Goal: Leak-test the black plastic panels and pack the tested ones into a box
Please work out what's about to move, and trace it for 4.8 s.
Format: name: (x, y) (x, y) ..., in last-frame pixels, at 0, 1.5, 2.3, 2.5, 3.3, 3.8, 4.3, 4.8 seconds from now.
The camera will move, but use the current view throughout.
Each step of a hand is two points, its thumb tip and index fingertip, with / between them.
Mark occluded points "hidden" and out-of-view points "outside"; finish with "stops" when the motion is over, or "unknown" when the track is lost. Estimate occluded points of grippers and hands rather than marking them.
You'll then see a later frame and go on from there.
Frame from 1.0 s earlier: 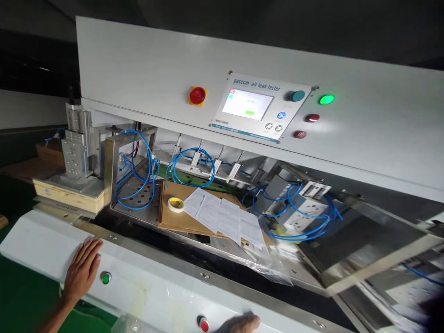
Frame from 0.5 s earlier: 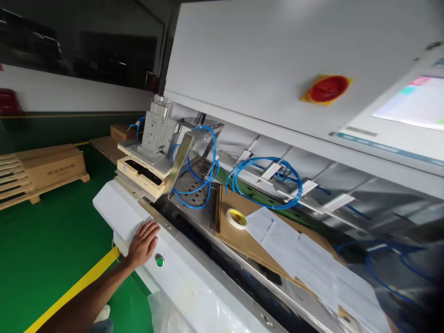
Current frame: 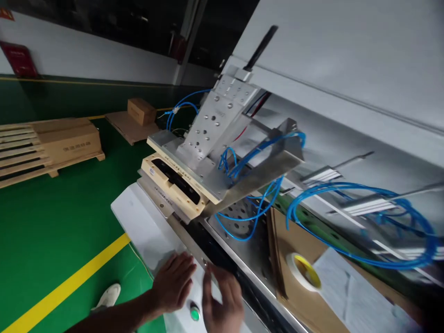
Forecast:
black plastic panel: (175, 180) (144, 259) outside outside outside outside outside outside
right hand: (203, 275)/(203, 267) (144, 270)/(145, 242) outside outside outside outside outside outside

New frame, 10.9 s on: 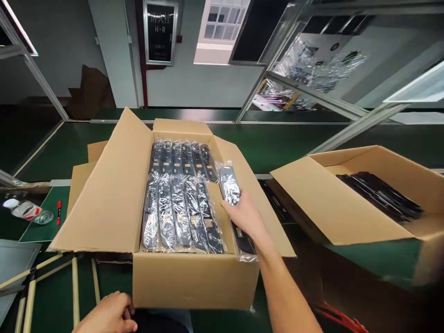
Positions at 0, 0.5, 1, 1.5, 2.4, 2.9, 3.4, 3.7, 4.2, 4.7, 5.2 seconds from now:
black plastic panel: (236, 211) (223, 208) (217, 210) (214, 212) (193, 195) (193, 195) (193, 195) (193, 195) hidden hidden hidden
clear plastic sleeve bag: (235, 209) (223, 208) (217, 210) (214, 212) (194, 194) (194, 194) (194, 194) (194, 194) hidden hidden hidden
plain cardboard divider sheet: (80, 183) (80, 183) (80, 183) (80, 183) (80, 183) (92, 193) (71, 172) (56, 141) (171, 172) (185, 191) (193, 188)
left hand: (130, 323)/(132, 317) (125, 288)/(125, 279) unknown
right hand: (223, 200)/(233, 191) (214, 205)/(227, 192) (217, 207)/(226, 198) (215, 207)/(223, 198) (203, 201)/(206, 192) unknown

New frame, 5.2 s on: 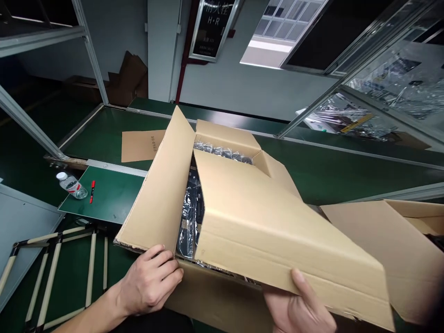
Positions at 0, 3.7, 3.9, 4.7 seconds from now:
plain cardboard divider sheet: (267, 222) (302, 246) (292, 239) (257, 219)
left hand: (177, 274)/(183, 273) (225, 286)/(229, 254) (214, 272)/(219, 247) (209, 256)/(203, 242)
right hand: (291, 260)/(300, 240) (268, 273)/(256, 276) (254, 268)/(242, 280) (236, 256)/(234, 232)

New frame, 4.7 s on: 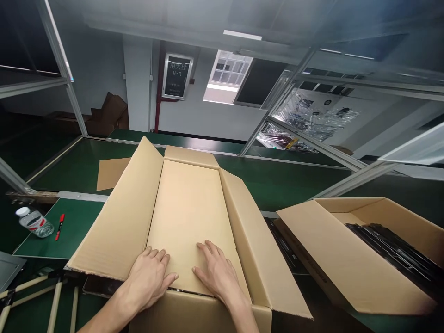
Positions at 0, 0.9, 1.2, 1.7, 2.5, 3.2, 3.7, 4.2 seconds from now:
plain cardboard divider sheet: (194, 222) (195, 230) (194, 222) (196, 223) (195, 223) (195, 231) (193, 228) (185, 220)
left hand: (172, 272)/(168, 259) (182, 283)/(169, 272) (176, 274)/(169, 272) (167, 273)/(168, 273) (177, 282)/(166, 272) (178, 279)/(170, 268) (177, 274)/(169, 268) (174, 276)/(165, 272)
right hand: (199, 267)/(197, 244) (173, 190)/(178, 184) (170, 180)/(176, 174) (178, 177)/(184, 172) (165, 181)/(169, 174) (208, 236)/(217, 222) (210, 265)/(217, 244) (203, 277)/(210, 253)

